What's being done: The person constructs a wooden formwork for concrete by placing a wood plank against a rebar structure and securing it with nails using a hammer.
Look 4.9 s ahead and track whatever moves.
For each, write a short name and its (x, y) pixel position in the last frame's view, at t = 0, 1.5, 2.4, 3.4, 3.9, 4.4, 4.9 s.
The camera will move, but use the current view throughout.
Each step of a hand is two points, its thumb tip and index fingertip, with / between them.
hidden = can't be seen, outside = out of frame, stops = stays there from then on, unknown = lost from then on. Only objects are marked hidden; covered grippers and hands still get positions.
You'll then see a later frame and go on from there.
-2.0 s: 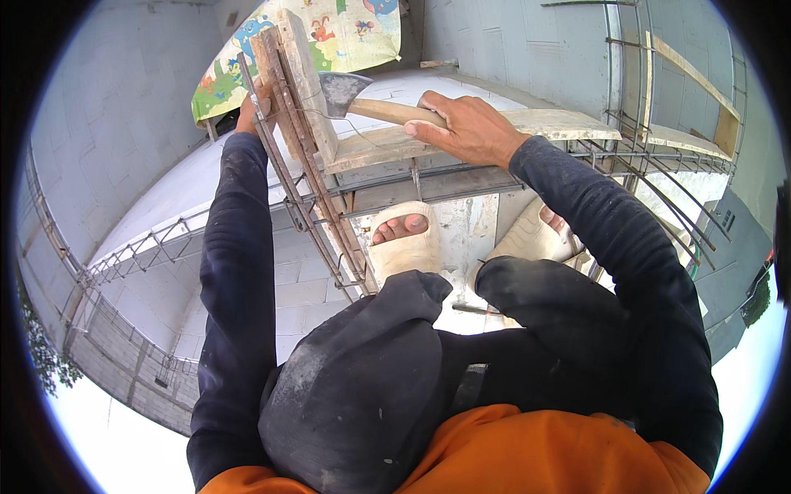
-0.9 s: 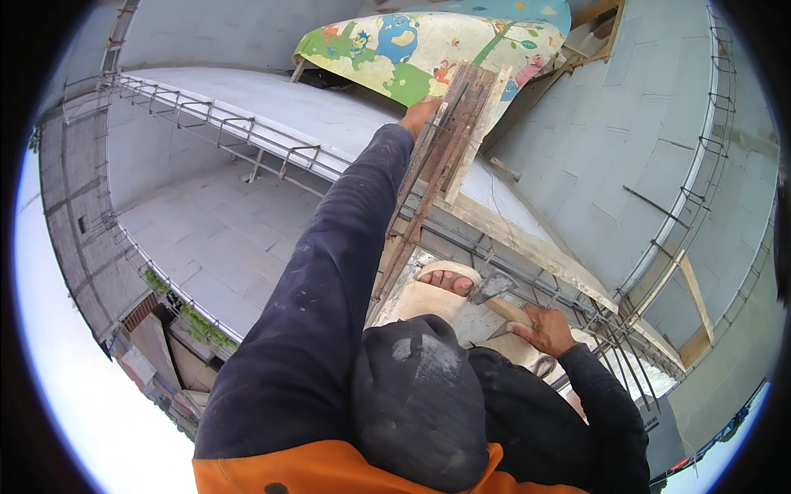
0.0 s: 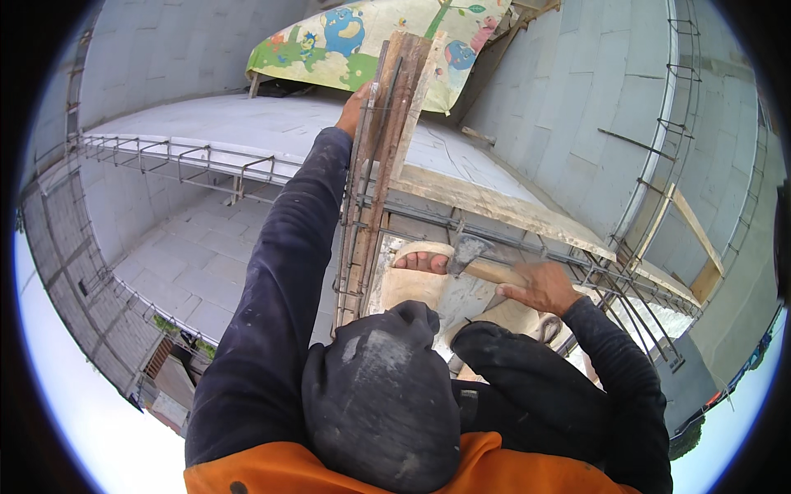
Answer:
hatchet hammer with wooden handle: (489, 269) (493, 265) (496, 258) (497, 254) (501, 259) (495, 270) (483, 273)
left hand: (377, 85)/(386, 83) (376, 87)/(378, 83) (376, 98)/(377, 92) (368, 95)/(368, 88) (373, 91)/(375, 84) (367, 91)/(378, 102) (352, 92)/(366, 101)
right hand: (500, 293)/(519, 274) (503, 289)/(522, 278) (510, 285)/(529, 269) (513, 283)/(524, 260) (521, 288)/(534, 264) (507, 295)/(521, 272) (492, 294)/(506, 273)

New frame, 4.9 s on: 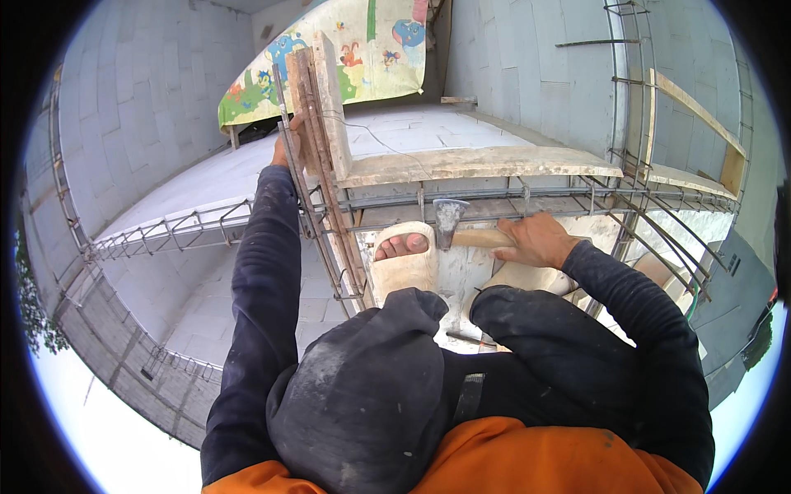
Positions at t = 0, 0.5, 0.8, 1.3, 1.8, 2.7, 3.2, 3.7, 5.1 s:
hatchet hammer with wooden handle: (480, 236) (475, 234) (476, 234) (473, 230) (486, 225) (494, 224) (488, 225) (480, 227) (475, 232)
left hand: (295, 113)/(313, 114) (295, 117)/(310, 115) (294, 116)/(311, 118) (284, 119)/(299, 125) (307, 112)/(323, 113) (316, 100)/(327, 107) (307, 104)/(322, 109) (302, 108)/(324, 112) (311, 110)/(323, 117)
right hand: (495, 255)/(506, 228) (493, 252)/(503, 225) (494, 252)/(505, 228) (488, 249)/(500, 226) (496, 246)/(510, 224) (507, 245)/(522, 221) (500, 248)/(522, 225) (488, 247)/(507, 229) (484, 242)/(497, 220)

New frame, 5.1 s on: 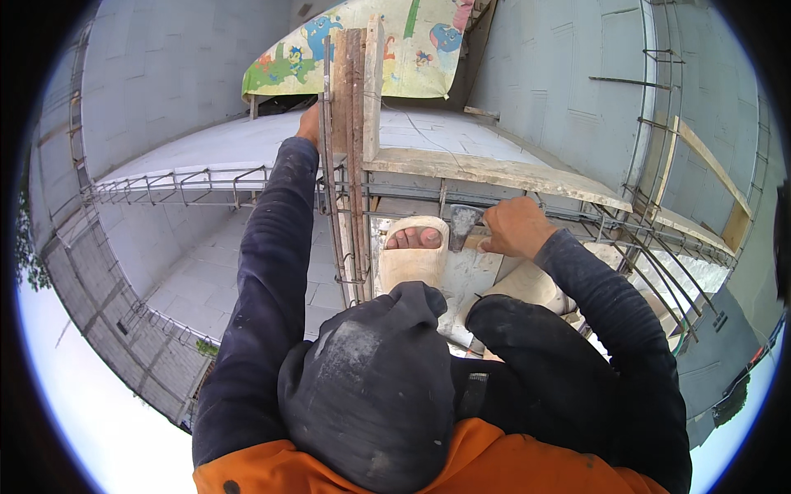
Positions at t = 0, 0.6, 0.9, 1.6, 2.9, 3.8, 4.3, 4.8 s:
hatchet hammer with wooden handle: (477, 237) (468, 236) (461, 233) (461, 240) (463, 242) (469, 236) (473, 233) (473, 231)
left hand: (331, 90)/(341, 99) (315, 90)/(327, 99) (305, 99)/(315, 103) (279, 52)/(286, 48) (366, 10)/(355, 25) (283, 36)/(281, 35) (333, 103)/(333, 97) (338, 102)/(343, 103)
right hand: (485, 248)/(500, 228) (478, 248)/(493, 228) (474, 247)/(487, 226) (468, 251)/(483, 233) (471, 253)/(484, 235) (474, 247)/(490, 227) (478, 244)/(491, 220) (475, 244)/(489, 221)

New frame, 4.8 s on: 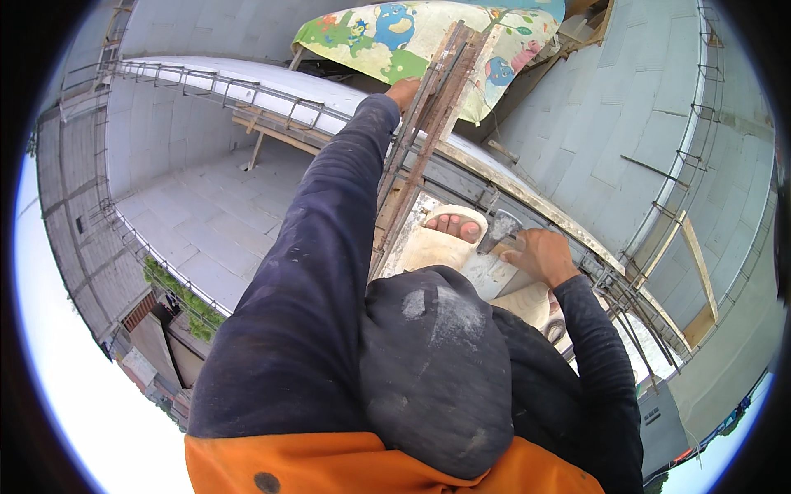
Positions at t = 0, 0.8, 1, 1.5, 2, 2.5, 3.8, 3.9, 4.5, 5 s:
left hand: (430, 89)/(429, 92) (420, 92)/(421, 89) (417, 94)/(418, 89) (409, 90)/(416, 81) (410, 94)/(408, 88) (420, 113)/(414, 100) (417, 107)/(411, 111) (420, 109)/(416, 110) (402, 113)/(409, 101) (399, 110)/(404, 102)

